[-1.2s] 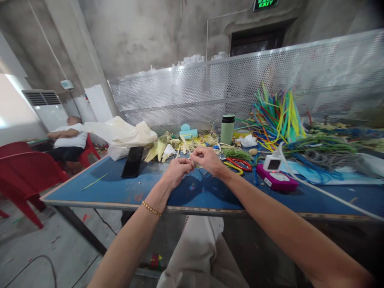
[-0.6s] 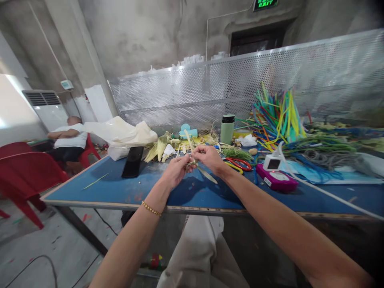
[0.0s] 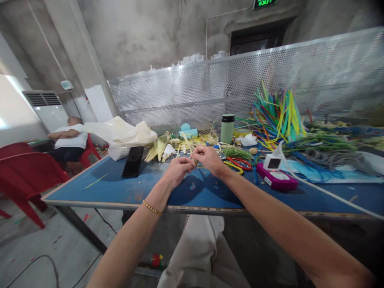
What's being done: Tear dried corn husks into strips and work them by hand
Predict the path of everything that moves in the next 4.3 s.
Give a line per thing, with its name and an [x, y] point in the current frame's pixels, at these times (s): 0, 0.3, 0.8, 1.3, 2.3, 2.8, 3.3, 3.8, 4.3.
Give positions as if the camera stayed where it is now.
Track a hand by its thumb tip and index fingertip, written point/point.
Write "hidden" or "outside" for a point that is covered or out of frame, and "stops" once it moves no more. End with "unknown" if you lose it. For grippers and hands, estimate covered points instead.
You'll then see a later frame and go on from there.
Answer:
woven pale corn husk strips: [195, 162] [194, 162] [192, 163] [184, 157] [179, 155] [185, 157] stops
left hand: [198, 165]/[194, 165] [198, 165]/[195, 166] [198, 165]/[197, 165] [186, 153]/[183, 151] [180, 151]/[177, 152] unknown
right hand: [194, 156]/[194, 159] [193, 155]/[194, 159] [190, 154]/[191, 158] [188, 158]/[188, 160] [180, 166]/[183, 171] [185, 158]/[187, 162] [186, 159]/[190, 163] [186, 163]/[189, 167] [186, 164]/[189, 168]

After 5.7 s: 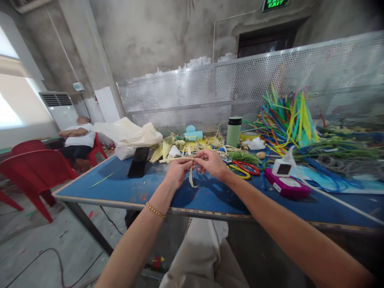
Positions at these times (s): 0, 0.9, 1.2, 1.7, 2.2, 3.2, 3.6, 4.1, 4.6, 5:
woven pale corn husk strips: [192, 163] [191, 164] [191, 162] [193, 163] [194, 163] [186, 165] [185, 166] [192, 164] [198, 164] [198, 163]
left hand: [197, 162]/[196, 161] [196, 162]/[195, 162] [196, 161]/[194, 160] [199, 161]/[197, 161] [200, 162]/[196, 162] [191, 157]/[187, 159] [193, 160]/[190, 160] [199, 168]/[197, 170] stops
right hand: [192, 160]/[197, 158] [196, 160]/[196, 163] [195, 157]/[196, 162] [194, 156]/[200, 160] [195, 156]/[199, 161] [193, 163]/[190, 164] [189, 168]/[187, 169] [193, 161]/[196, 160] [198, 156]/[197, 155] [200, 152]/[198, 153]

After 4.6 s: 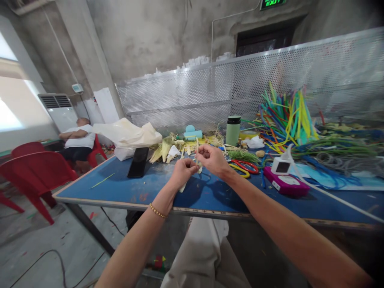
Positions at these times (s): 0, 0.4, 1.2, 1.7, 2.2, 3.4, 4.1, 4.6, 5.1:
woven pale corn husk strips: [197, 163] [197, 163] [197, 163] [197, 163] [193, 162] [189, 163] [182, 165] [184, 163] [188, 161]
left hand: [200, 167]/[197, 170] [199, 166]/[196, 170] [200, 164]/[199, 168] [202, 165]/[199, 169] [192, 162]/[191, 164] [194, 159]/[191, 162] [187, 156]/[185, 158] stops
right hand: [197, 155]/[196, 155] [199, 152]/[197, 152] [198, 153]/[197, 152] [198, 152]/[198, 152] [195, 155]/[194, 155] [195, 161]/[190, 160] [191, 165]/[185, 165] [185, 166]/[184, 167] [190, 160]/[188, 160]

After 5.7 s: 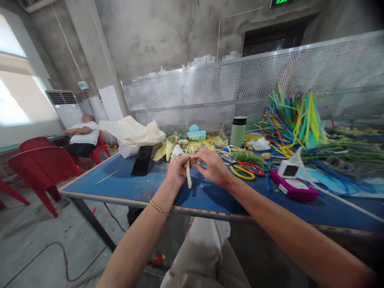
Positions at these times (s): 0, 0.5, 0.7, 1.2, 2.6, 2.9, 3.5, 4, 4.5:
woven pale corn husk strips: [188, 166] [191, 167] [188, 168] [186, 168] [199, 160] [200, 160] [197, 160] [195, 159] [192, 159]
left hand: [191, 157]/[189, 156] [193, 158]/[188, 157] [193, 158]/[189, 157] [194, 157]/[190, 157] [199, 159]/[196, 161] [201, 159]/[198, 162] [196, 158]/[194, 161] [195, 157]/[192, 160] [192, 157]/[189, 159]
right hand: [196, 164]/[192, 162] [191, 166]/[191, 166] [191, 165]/[191, 163] [189, 165]/[191, 165] [202, 155]/[204, 157] [202, 156]/[205, 157] [199, 159]/[201, 163] [205, 162]/[202, 164] [203, 160]/[203, 164]

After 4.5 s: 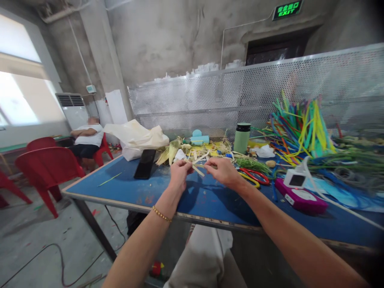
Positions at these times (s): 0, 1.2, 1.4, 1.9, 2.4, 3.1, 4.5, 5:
woven pale corn husk strips: [194, 165] [201, 166] [202, 167] [203, 168] [203, 168] [198, 167] [201, 169] [202, 169]
left hand: [195, 163]/[192, 165] [207, 167]/[204, 170] [207, 168]/[204, 172] [210, 171]/[207, 174] [207, 171]/[203, 174] [200, 170]/[197, 172] [206, 170]/[202, 172] [207, 170]/[202, 174]
right hand: [206, 166]/[205, 170] [205, 160]/[203, 159] [206, 157]/[205, 163] [205, 158]/[205, 165] [212, 158]/[210, 156] [210, 167]/[209, 165] [208, 166]/[205, 168] [208, 167]/[207, 169]

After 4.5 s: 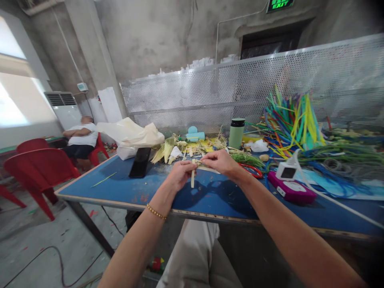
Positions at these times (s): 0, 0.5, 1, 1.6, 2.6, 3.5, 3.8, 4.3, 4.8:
woven pale corn husk strips: [196, 165] [196, 166] [197, 168] [201, 172] [203, 167] [201, 166] [201, 166] [204, 171] [204, 172]
left hand: [200, 165]/[197, 168] [202, 166]/[197, 170] [203, 168]/[195, 172] [206, 175]/[200, 177] [205, 171]/[203, 172] [202, 164]/[199, 170] [204, 166]/[199, 171] [206, 171]/[203, 176] [206, 170]/[201, 174]
right hand: [203, 162]/[200, 164] [203, 163]/[202, 165] [202, 165]/[201, 167] [199, 162]/[201, 168] [207, 151]/[202, 151] [200, 158]/[205, 165] [200, 159]/[203, 164] [205, 152]/[204, 154] [200, 163]/[201, 167]

